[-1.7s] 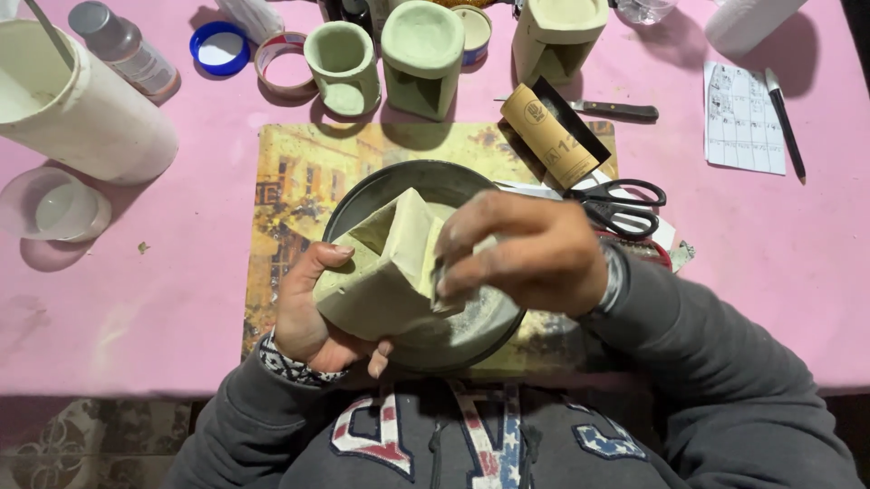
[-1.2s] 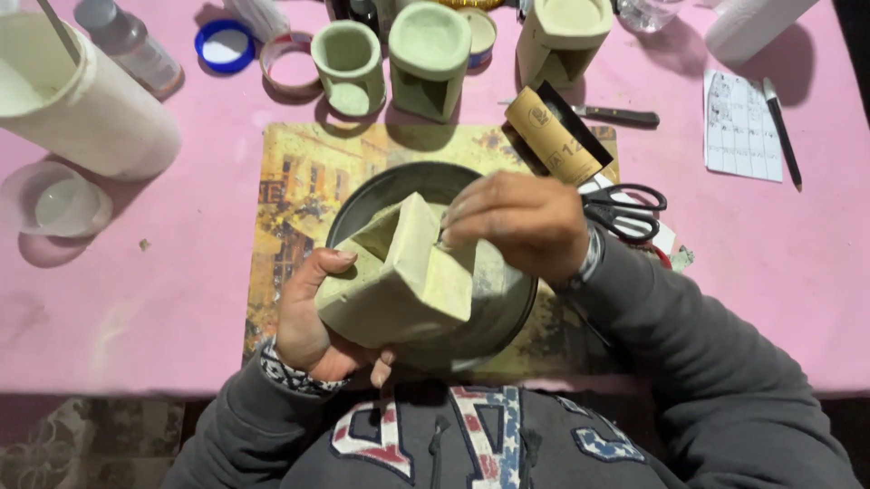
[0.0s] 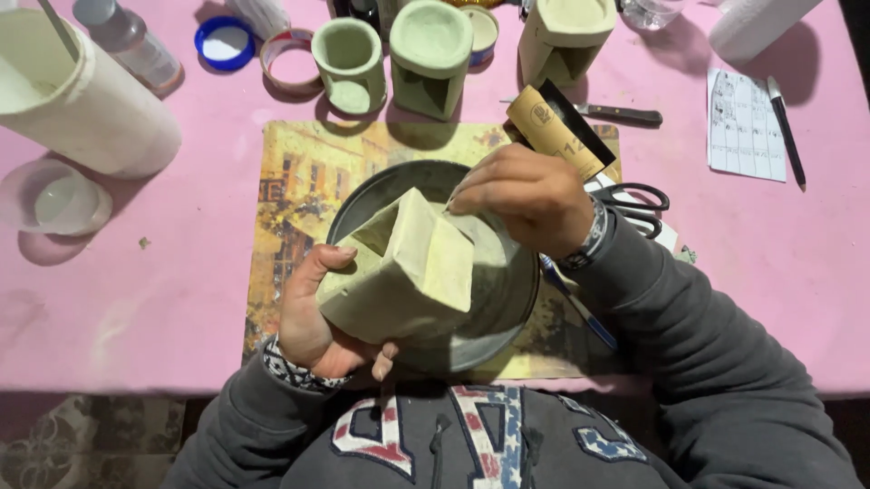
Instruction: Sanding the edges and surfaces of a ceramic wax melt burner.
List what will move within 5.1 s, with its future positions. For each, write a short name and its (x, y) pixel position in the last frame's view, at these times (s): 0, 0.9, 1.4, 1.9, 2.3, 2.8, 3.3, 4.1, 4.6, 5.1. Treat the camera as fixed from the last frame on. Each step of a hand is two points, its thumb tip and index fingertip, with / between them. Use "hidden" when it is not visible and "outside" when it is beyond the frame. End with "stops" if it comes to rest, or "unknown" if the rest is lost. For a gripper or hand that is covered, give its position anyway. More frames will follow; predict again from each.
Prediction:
pale square ceramic wax melt burner with notched top: (396, 269) (389, 269) (389, 269) (398, 266) (385, 263) (383, 269) (375, 269) (406, 290) (401, 301) (390, 295)
small folded piece of sandpaper: (450, 208) (435, 265) (436, 256) hidden hidden hidden (482, 214) (485, 204) (458, 214) (432, 234)
left hand: (342, 249)/(415, 268) (342, 248)/(413, 273) (341, 246)/(408, 271) (346, 248)/(416, 264) (333, 248)/(405, 258) (334, 253)/(405, 267) (319, 255)/(394, 255) (354, 258)/(438, 271) (343, 264)/(428, 285) (342, 263)/(422, 286)
right hand: (482, 193)/(459, 201) (468, 266)/(446, 282) (469, 259)/(444, 272) (487, 214)/(452, 224) (486, 218)/(469, 215) (480, 250)/(448, 278) (490, 215)/(472, 180) (505, 229)/(496, 200) (501, 214)/(475, 213) (471, 265)/(432, 252)

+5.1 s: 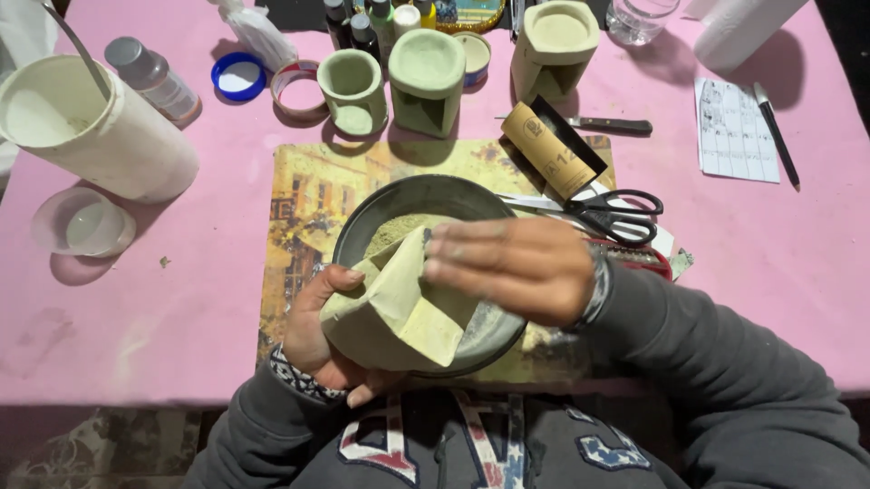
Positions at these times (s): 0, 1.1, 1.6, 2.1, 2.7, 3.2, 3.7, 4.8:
pale square ceramic wax melt burner with notched top: (394, 303) (396, 274) (402, 282) (365, 250) (404, 258) (440, 270) (443, 246) (418, 242)
small folded piece of sandpaper: (430, 242) hidden hidden (480, 212) (489, 225) (505, 219) (512, 229) (471, 222)
left hand: (349, 274)/(424, 294) (347, 262)/(409, 272) (355, 261)/(418, 263) (330, 279)/(366, 228) (407, 329)/(357, 217) (447, 340)/(403, 208) (446, 275)/(420, 181) (410, 257)/(410, 182)
right hand: (467, 270)/(430, 258) (486, 324)/(444, 292) (461, 256)/(438, 219) (498, 208)/(482, 204) (508, 217)/(480, 225) (522, 209)/(494, 215) (535, 220)/(510, 215) (531, 252)/(480, 230)

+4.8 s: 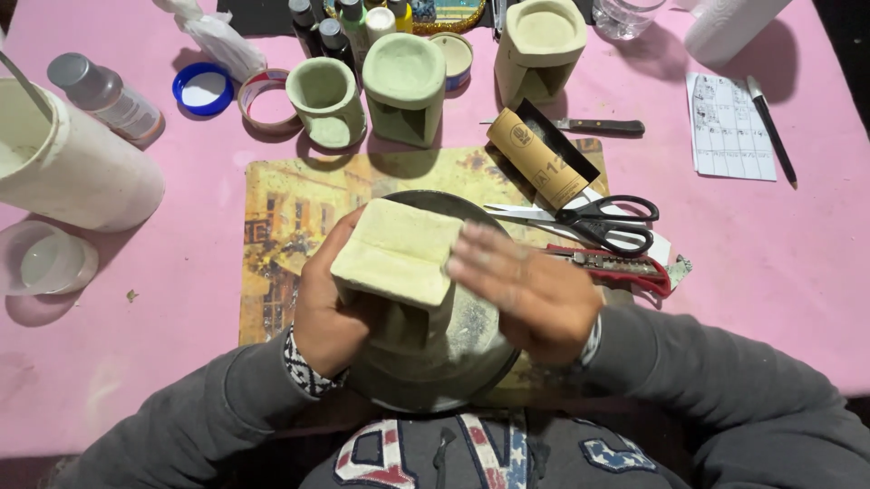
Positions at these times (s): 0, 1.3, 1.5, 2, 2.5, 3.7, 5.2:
small folded piece of sandpaper: (453, 250) (454, 245) (450, 259) (447, 256) hidden (441, 271) hidden
left hand: (390, 287)/(384, 207) (366, 318)/(397, 228) (385, 299)/(404, 226) (383, 302)/(401, 230) (387, 290)/(398, 222) (391, 275)/(372, 204) (366, 303)/(370, 213)
right hand: (518, 278)/(462, 260) (496, 278)/(459, 257) (508, 288)/(458, 271) (512, 292)/(456, 268) (520, 219)/(489, 182) (503, 291)/(448, 279) (483, 269)/(443, 241)

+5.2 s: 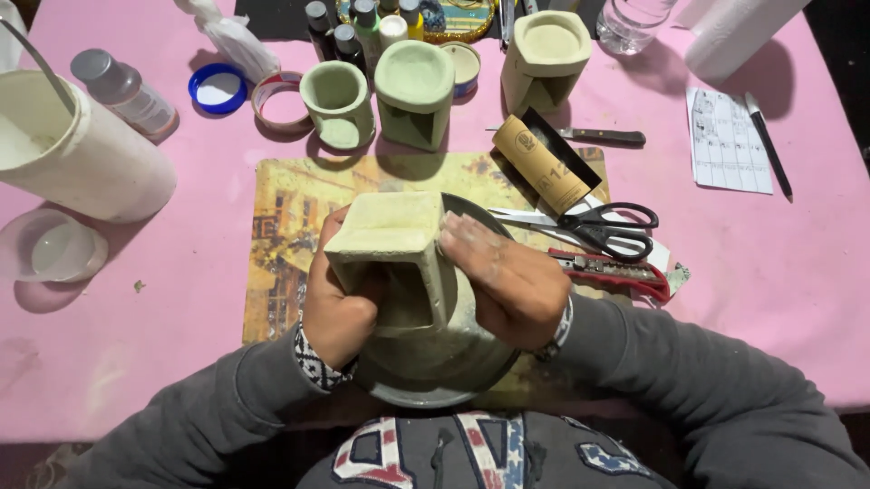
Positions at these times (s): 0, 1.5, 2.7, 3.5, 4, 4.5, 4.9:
pale square ceramic wax melt burner with notched top: (390, 255) (396, 269) (401, 278) (398, 269) (394, 279) (398, 283) (391, 289)
small folded piece of sandpaper: hidden hidden hidden (449, 224) (448, 252) (425, 317) (439, 299)
left hand: (371, 295)/(378, 207) (392, 288)/(390, 214) (402, 282)/(407, 238) (374, 273)/(401, 246) (371, 285)/(394, 270) (372, 280)/(400, 255) (368, 283)/(394, 258)
right hand: (487, 263)/(450, 233) (486, 286)/(437, 254) (485, 307)/(434, 278) (507, 254)/(458, 222) (502, 280)/(453, 262) (471, 336)/(431, 322) (483, 323)/(442, 306)

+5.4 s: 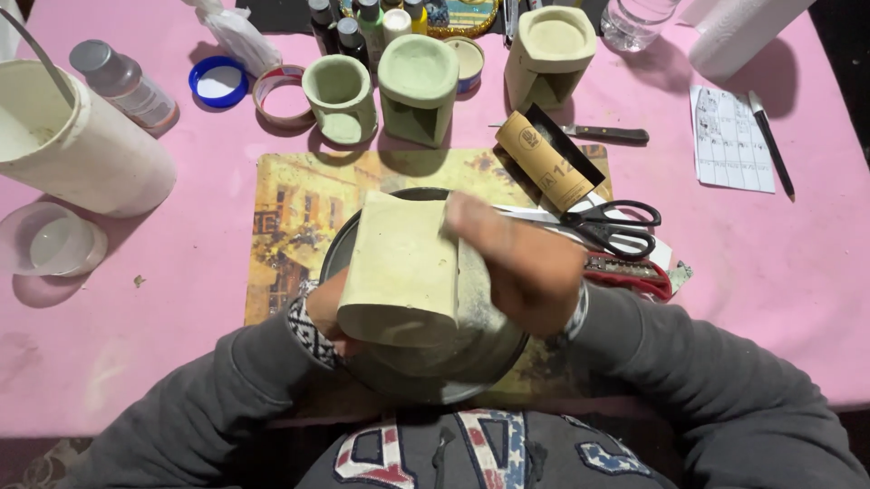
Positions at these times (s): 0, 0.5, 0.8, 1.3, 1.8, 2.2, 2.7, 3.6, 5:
pale square ceramic wax melt burner with notched top: (400, 269) (392, 288) (392, 287) (393, 287) (385, 270) (394, 277) (397, 276) (406, 286) (391, 279)
small folded piece of sandpaper: (443, 284) (442, 268) (441, 257) (458, 233) (473, 212) (468, 225) (437, 228) (478, 237) (439, 243)
left hand: (399, 265)/(432, 251) (391, 267)/(439, 265) (387, 259)/(441, 259) (389, 276)/(434, 262) (387, 261)/(431, 268) (397, 273)/(438, 269) (395, 266)/(431, 252) (408, 279)/(443, 256) (387, 276)/(438, 283)
right hand: (501, 257)/(463, 230) (489, 290)/(453, 258) (484, 289)/(451, 262) (498, 309)/(453, 271) (494, 216)/(494, 197) (485, 233)/(481, 204) (461, 287)/(443, 239) (510, 230)/(488, 222) (501, 259)/(451, 244)

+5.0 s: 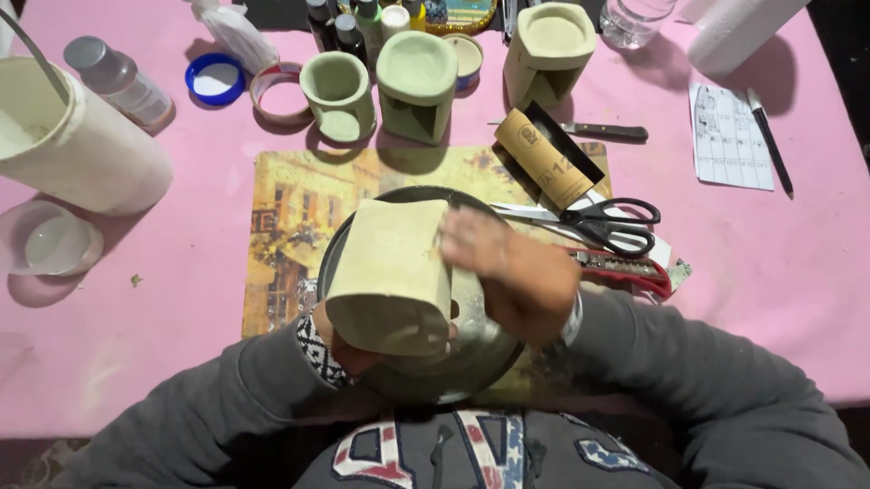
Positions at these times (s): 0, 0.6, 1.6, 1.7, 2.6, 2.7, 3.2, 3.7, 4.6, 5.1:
small folded piece of sandpaper: (439, 240) (438, 238) (436, 271) (436, 270) (443, 263) (447, 264) (469, 185) (454, 204) (438, 331) hidden
left hand: (386, 275)/(437, 281) (394, 283)/(437, 289) (385, 267)/(428, 257) (392, 276)/(437, 272) (387, 282)/(439, 278) (393, 288)/(430, 276) (378, 261)/(435, 253) (394, 279)/(426, 264) (391, 275)/(422, 252) (383, 262)/(448, 277)
right hand: (501, 257)/(451, 242) (502, 257)/(449, 242) (507, 304)/(445, 284) (502, 278)/(452, 272) (503, 297)/(447, 275) (491, 289)/(452, 274) (508, 205)/(479, 186) (513, 227)/(464, 200) (486, 325)/(444, 316) (493, 268)/(456, 254)

